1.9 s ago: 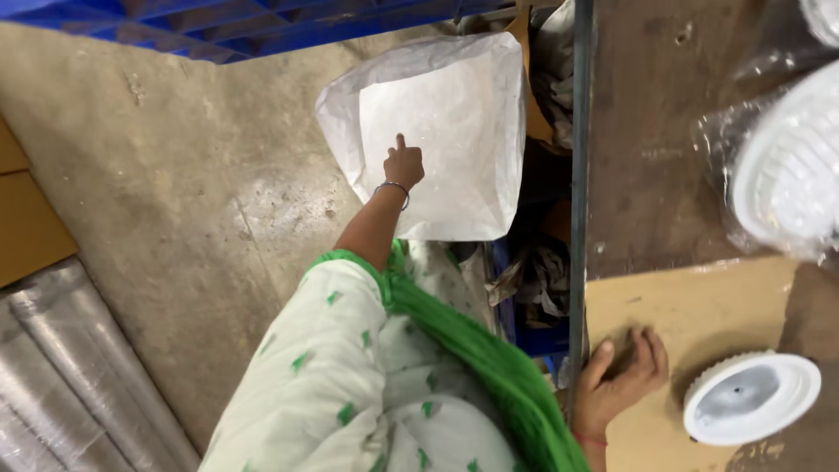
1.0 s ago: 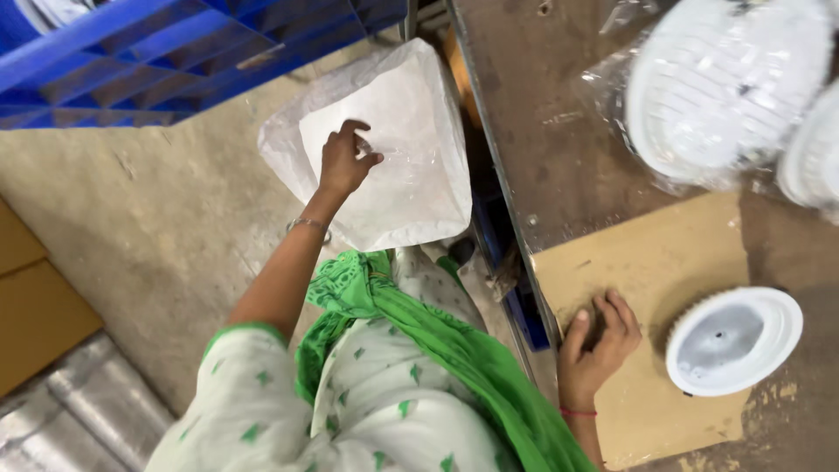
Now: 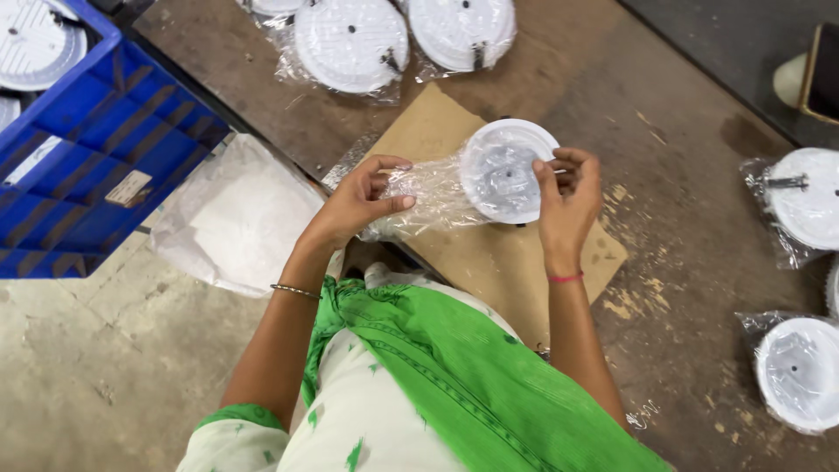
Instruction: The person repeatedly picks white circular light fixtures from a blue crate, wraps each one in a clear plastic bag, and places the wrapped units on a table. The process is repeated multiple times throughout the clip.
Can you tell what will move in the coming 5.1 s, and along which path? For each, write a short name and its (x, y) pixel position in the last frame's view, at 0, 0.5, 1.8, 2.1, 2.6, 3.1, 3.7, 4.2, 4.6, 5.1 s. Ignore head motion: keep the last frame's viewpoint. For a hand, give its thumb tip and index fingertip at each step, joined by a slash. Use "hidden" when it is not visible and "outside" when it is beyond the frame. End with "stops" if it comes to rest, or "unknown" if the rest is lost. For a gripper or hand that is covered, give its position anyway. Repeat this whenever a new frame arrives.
white round light fixture: (511, 170) (511, 170) (511, 170) (511, 170) (511, 170) (511, 170) (616, 189) (538, 232) (536, 216) (541, 213)
clear plastic bag: (452, 191) (501, 234) (475, 231) (458, 207) (427, 185) (410, 162) (418, 172) (434, 162) (536, 106) (529, 111)
left hand: (414, 205)/(412, 168) (487, 216)/(493, 190) (450, 163)/(438, 157) (398, 197)/(393, 189) (369, 170)/(337, 130) (464, 199)/(478, 161) (477, 159)/(475, 150) (519, 177)/(519, 175) (537, 210)/(549, 188) (552, 210)/(558, 202)
right hand: (544, 157)/(557, 154) (515, 242)/(499, 226) (460, 246)/(464, 184) (454, 253)/(472, 162) (455, 256)/(471, 171) (488, 234)/(484, 210) (627, 232)/(628, 214) (573, 255)/(560, 240) (573, 250)/(564, 234) (577, 245)/(569, 229)

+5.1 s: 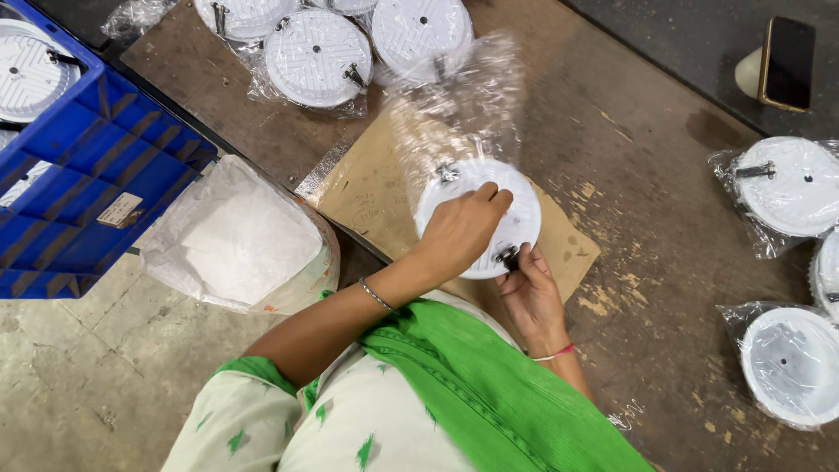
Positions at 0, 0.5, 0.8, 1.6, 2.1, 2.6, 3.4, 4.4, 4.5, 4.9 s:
white round light fixture: (477, 218) (485, 218) (480, 208) (473, 198) (472, 253) (482, 270) (489, 290) stops
clear plastic bag: (459, 115) (445, 157) (476, 194) (479, 201) (493, 225) (491, 253) (489, 273) (496, 281) stops
left hand: (490, 214)/(495, 205) (501, 221)/(503, 210) (536, 270)/(532, 263) (477, 248)/(510, 226) (470, 216)/(479, 201) (491, 239)/(489, 211) (479, 260)/(483, 241) (475, 279)/(496, 253) (474, 279)/(492, 254) (467, 275)/(486, 248)
right hand: (527, 250)/(519, 234) (525, 253)/(518, 233) (525, 244)/(511, 238) (514, 242)/(509, 227) (551, 232)/(541, 222) (513, 247)/(502, 224) (501, 263)/(499, 255) (520, 263)/(497, 241) (514, 266)/(497, 243) (499, 256)/(490, 241)

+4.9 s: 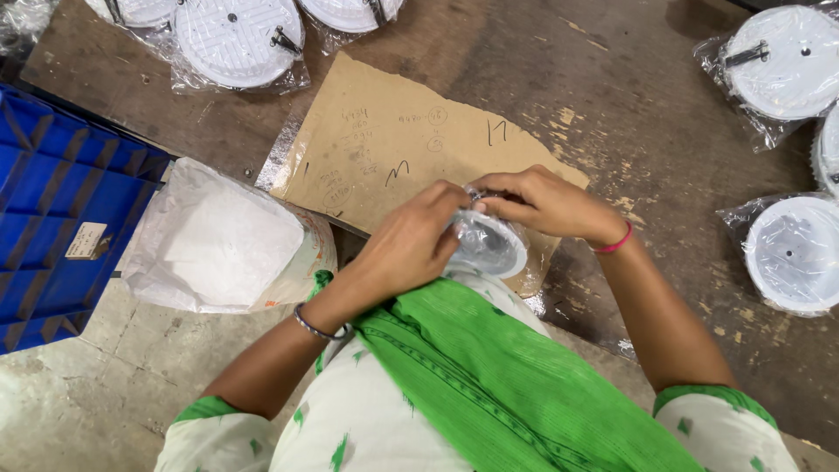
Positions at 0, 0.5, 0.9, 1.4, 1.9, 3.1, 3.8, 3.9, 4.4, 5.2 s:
white round light fixture: (482, 244) (484, 247) (468, 242) (480, 240) (471, 227) outside outside outside outside outside
clear plastic bag: (482, 239) (484, 244) (470, 234) (480, 237) (471, 227) outside outside outside outside outside
left hand: (450, 236)/(465, 204) (485, 238)/(499, 215) (465, 194)/(462, 185) (472, 222)/(478, 197) (474, 193)/(477, 168) outside outside outside outside outside
right hand: (480, 209)/(468, 194) (492, 202)/(477, 192) (495, 202)/(480, 192) (492, 193)/(481, 187) (484, 187)/(483, 167) (457, 136)/(471, 102) (489, 186)/(492, 168) (490, 187)/(493, 169) (490, 186)/(493, 171) (487, 177)/(488, 162)

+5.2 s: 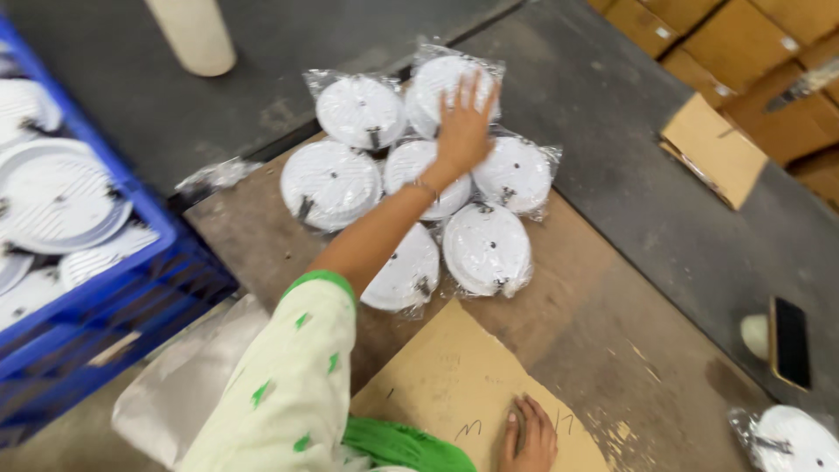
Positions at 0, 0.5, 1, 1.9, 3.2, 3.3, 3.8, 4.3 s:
stack of white round light fixtures: hidden hidden hidden (18, 236) (140, 325) (164, 330) (223, 359) (207, 366)
white round light fixture: (55, 198) (55, 198) (55, 198) (55, 198) (55, 198) (55, 198) (55, 198) (99, 181)
white round light fixture: (58, 191) (58, 191) (58, 191) (58, 191) (58, 191) (58, 191) (58, 191) (108, 188)
left hand: (492, 142)/(497, 78) (397, 390)/(388, 350) outside/(317, 460) (13, 238)/outside (135, 306)/(181, 289) (159, 311)/(202, 291) (124, 189)/(47, 178) (123, 191)/(74, 192)
right hand: (513, 417)/(518, 402) (500, 390)/(512, 373) (387, 426)/(376, 419) (104, 429)/(94, 425) (196, 343)/(226, 305) (232, 342)/(242, 319) (263, 370)/(280, 348) (249, 376)/(271, 354)

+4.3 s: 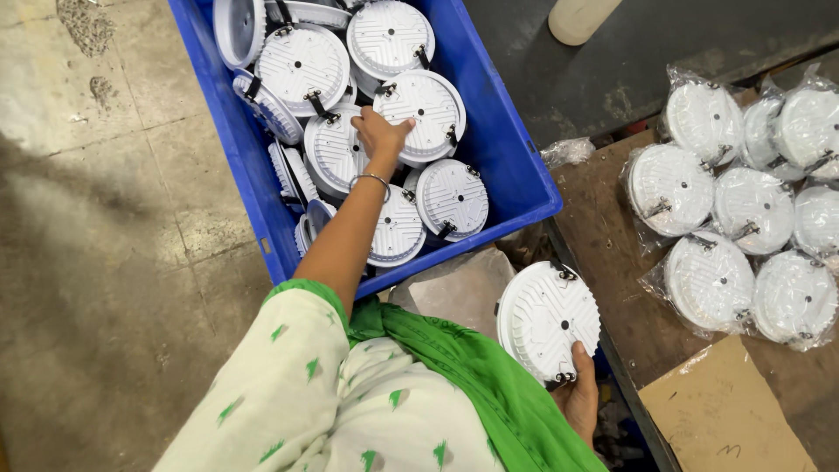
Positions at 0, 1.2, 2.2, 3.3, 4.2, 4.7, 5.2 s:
stack of white round light fixtures: (548, 324) (634, 387) (830, 427) outside stops
white round light fixture: (419, 113) (484, 196) (750, 430) (804, 426) stops
white round light fixture: (422, 121) (467, 202) (749, 446) (773, 462) stops
clear plastic bag: hidden hidden hidden hidden hidden (485, 318) (647, 407)
left hand: (413, 122)/(371, 110) (407, 195)/(400, 151) (702, 413)/(672, 379) (682, 434)/(651, 385) (433, 344)/(419, 342) (467, 307)/(466, 294) (664, 360)/(674, 327)
right hand: (581, 345)/(566, 324) (655, 419)/(633, 392) outside/(834, 430) (831, 461)/outside (629, 425)/(653, 397) (627, 420)/(647, 390) (650, 357)/(641, 331)

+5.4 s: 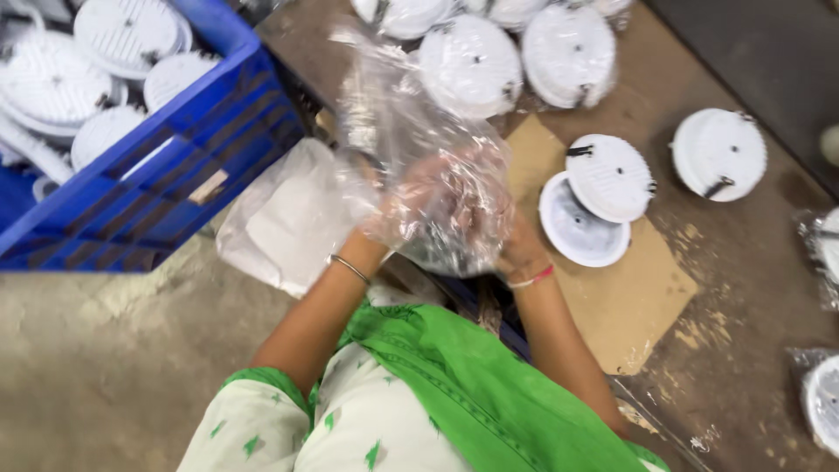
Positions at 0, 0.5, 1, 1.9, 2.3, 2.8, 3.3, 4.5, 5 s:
white round light fixture: (610, 177) (610, 177) (610, 177) (610, 177) (610, 177) (579, 174) (638, 199) (597, 233) (650, 233)
clear plastic bag: (426, 164) (630, 232) (656, 268) (512, 206) (498, 176) (492, 160) (493, 158) (614, 212) (636, 237)
left hand: (452, 190)/(474, 158) (556, 315)/(556, 307) (614, 195)/(607, 184) (408, 203)/(413, 177) (537, 241)/(561, 184) (539, 186)/(549, 167) (562, 172)/(567, 154) (705, 282)/(709, 271) (598, 300)/(685, 243)
right hand: (481, 206)/(466, 176) (602, 203)/(666, 147) (582, 246)/(670, 183) (532, 298)/(601, 206) (539, 268)/(563, 203) (612, 180)/(612, 179) (664, 219)/(656, 202) (615, 285)/(615, 260) (647, 273)/(645, 248)

